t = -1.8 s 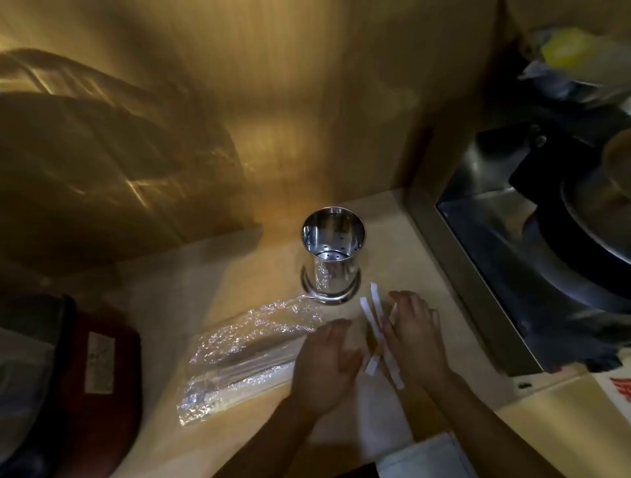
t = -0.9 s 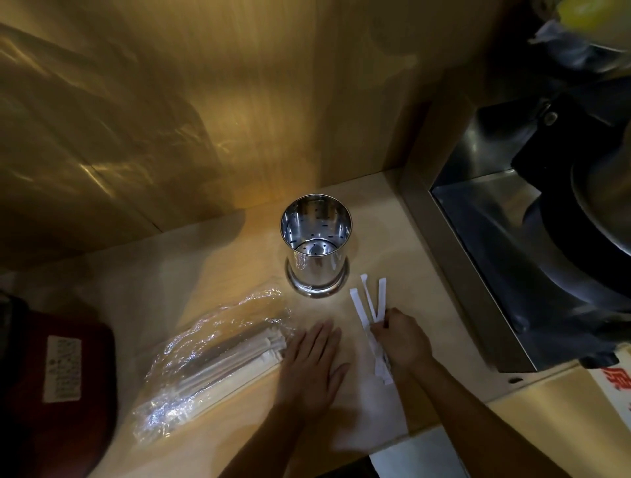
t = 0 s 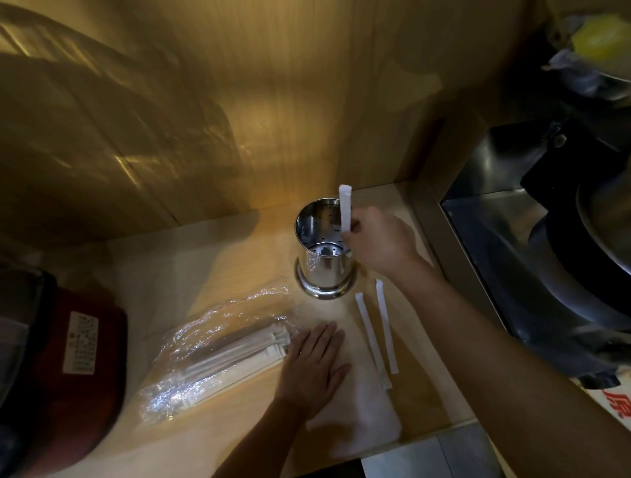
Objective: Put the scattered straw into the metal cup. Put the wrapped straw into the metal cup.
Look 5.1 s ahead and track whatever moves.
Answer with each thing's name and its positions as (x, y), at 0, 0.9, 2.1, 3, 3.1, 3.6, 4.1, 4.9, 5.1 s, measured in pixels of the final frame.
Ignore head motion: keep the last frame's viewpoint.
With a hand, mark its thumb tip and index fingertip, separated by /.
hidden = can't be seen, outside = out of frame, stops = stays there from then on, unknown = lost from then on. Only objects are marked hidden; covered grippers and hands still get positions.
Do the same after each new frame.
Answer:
white paper-wrapped straw: (346, 219) (313, 236) (313, 236) (313, 236) (313, 236) hidden hidden hidden hidden
pair of white paper-wrapped straws: (380, 334) (380, 335) (437, 212) (329, 234) (325, 234) (316, 227) stops
bundle of paper-wrapped straws: (222, 369) (222, 369) (222, 369) (222, 369) (222, 369) (215, 373) (233, 371) (234, 357) (236, 363)
clear plastic wrap bag: (219, 351) (219, 351) (219, 351) (219, 351) (219, 351) (202, 354) (224, 349) (226, 326) (231, 325)
left hand: (345, 366)/(337, 338) (345, 365)/(338, 337) (345, 365)/(335, 339) (350, 378)/(343, 347) (344, 372)/(340, 343) (240, 340)/(235, 321) (223, 381)/(220, 340) (222, 364)/(209, 322) (216, 382)/(217, 340)
right hand: (346, 226)/(342, 228) (380, 306)/(389, 304) (424, 211)/(421, 210) (332, 219)/(336, 222) (329, 210)/(330, 212) (246, 316)/(251, 311) (265, 364)/(246, 337) (255, 361)/(248, 318) (259, 372)/(248, 327)

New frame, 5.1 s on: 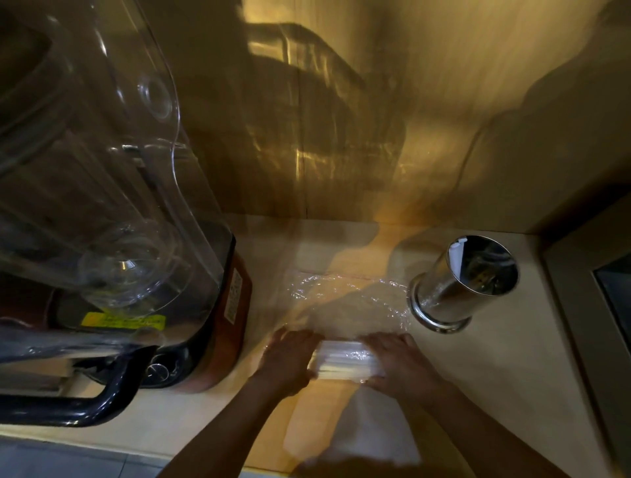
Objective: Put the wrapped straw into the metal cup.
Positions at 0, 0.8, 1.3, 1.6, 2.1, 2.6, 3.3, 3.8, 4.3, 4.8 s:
bundle of paper-wrapped straws: (337, 359) (342, 366) (344, 354) (350, 366) (360, 392) (361, 394) (356, 397) (367, 362) (434, 361) (440, 339)
clear plastic wrap bag: (343, 322) (347, 319) (343, 305) (346, 306) (344, 323) (341, 338) (328, 330) (336, 297) (355, 295) (364, 282)
left hand: (316, 369)/(322, 331) (313, 359)/(325, 329) (313, 347)/(320, 327) (322, 375)/(326, 351) (358, 400)/(351, 359) (359, 407)/(349, 365) (371, 272)/(373, 276) (376, 231)/(377, 221) (318, 228)/(308, 232) (298, 232)/(297, 237)
right hand: (360, 376)/(355, 329) (369, 364)/(365, 343) (381, 366)/(373, 346) (395, 373)/(390, 367) (395, 357)/(393, 349) (386, 343)/(386, 340) (389, 335)/(383, 337) (419, 340)/(415, 345) (465, 308)/(473, 311) (486, 310)/(497, 320)

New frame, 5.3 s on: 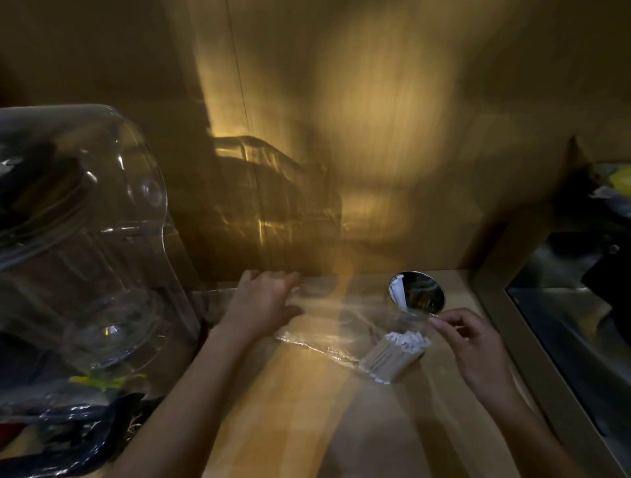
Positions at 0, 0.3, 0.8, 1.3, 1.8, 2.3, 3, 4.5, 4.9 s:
bundle of paper-wrapped straws: (394, 356) (417, 361) (430, 352) (403, 346) (387, 363) (389, 373) (424, 327) (603, 316) (544, 294)
clear plastic wrap bag: (330, 320) (349, 329) (371, 329) (371, 321) (387, 323) (400, 337) (448, 269) (616, 235) (558, 214)
left hand: (303, 305)/(302, 281) (345, 303)/(341, 305) (338, 297)/(338, 297) (350, 288)/(348, 289) (379, 281)/(377, 285) (422, 311)/(417, 298) (480, 218)/(469, 223) (591, 145)/(584, 158) (506, 145)/(505, 154)
right hand: (430, 320)/(433, 325) (446, 322)/(451, 319) (470, 322)/(467, 320) (485, 309)/(479, 309) (512, 324)/(502, 324) (501, 342)/(502, 342) (509, 353)/(513, 345) outside outside

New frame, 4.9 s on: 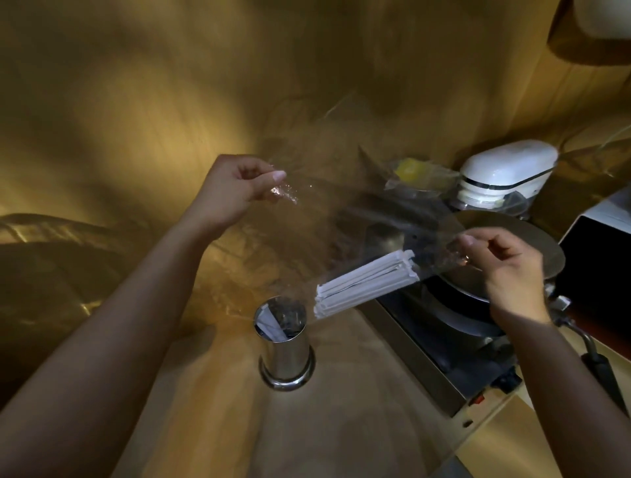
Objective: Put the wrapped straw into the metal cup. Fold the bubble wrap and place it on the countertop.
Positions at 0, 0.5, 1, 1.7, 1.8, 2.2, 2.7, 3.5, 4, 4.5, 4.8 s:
bundle of paper-wrapped straws: (366, 284) (308, 306) (300, 306) (271, 318) stops
clear plastic wrap bag: (340, 222) (296, 220) (277, 224) (222, 235) (224, 240) (246, 209) (247, 203) (204, 241) (184, 259) (165, 280) (161, 289)
left hand: (285, 173)/(285, 182) (234, 194)/(235, 200) (198, 206)/(198, 213) (130, 235)/(131, 242) (131, 238)/(134, 244) (182, 272)/(182, 265) (177, 262)/(178, 257) (122, 285)/(125, 294) (87, 300)/(86, 311) (48, 321)/(53, 314) (37, 331)/(47, 318)
right hand: (461, 235)/(462, 233) (413, 232)/(417, 214) (362, 251)/(357, 239) (293, 214)/(290, 214) (295, 230)/(292, 228) (316, 222)/(310, 222) (325, 207)/(318, 207) (288, 252)/(283, 252) (272, 252)/(267, 252) (255, 256)/(250, 251) (265, 263)/(249, 257)

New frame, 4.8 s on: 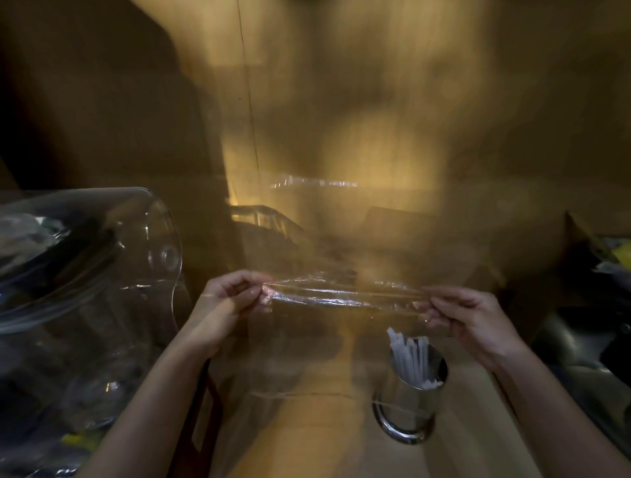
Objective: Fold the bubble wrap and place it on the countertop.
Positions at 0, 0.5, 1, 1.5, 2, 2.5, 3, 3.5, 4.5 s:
clear plastic wrap bag: (343, 294) (347, 358) (370, 342) (369, 341) (362, 342) (350, 342) (368, 324) (373, 333) (375, 395)
left hand: (260, 291)/(273, 285) (260, 294)/(271, 286) (300, 305)/(283, 316) (299, 305)/(295, 312) (306, 297)/(310, 308) (341, 303)/(344, 303) (324, 325)/(322, 290) (334, 333)/(333, 334) (297, 348)/(312, 359)
right hand: (434, 305)/(421, 294) (436, 313)/(434, 316) (456, 295)/(450, 279) (449, 331)/(449, 330) (445, 318)/(454, 291) (406, 338)/(407, 335) (431, 321)/(428, 315) (427, 333)/(422, 328) (435, 354)/(429, 352)

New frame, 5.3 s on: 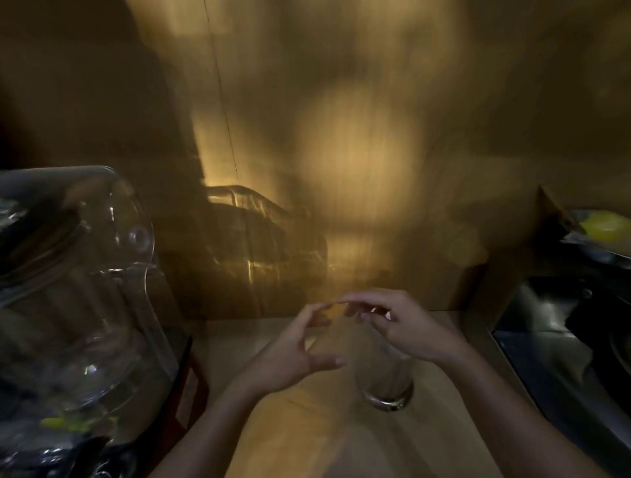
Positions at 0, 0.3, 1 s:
clear plastic wrap bag: (345, 355) (317, 346) (308, 376)
left hand: (345, 360)/(335, 306) (332, 340)/(330, 335) (283, 368)/(269, 357)
right hand: (362, 314)/(331, 298) (343, 304)/(342, 256) (332, 358)/(340, 344)

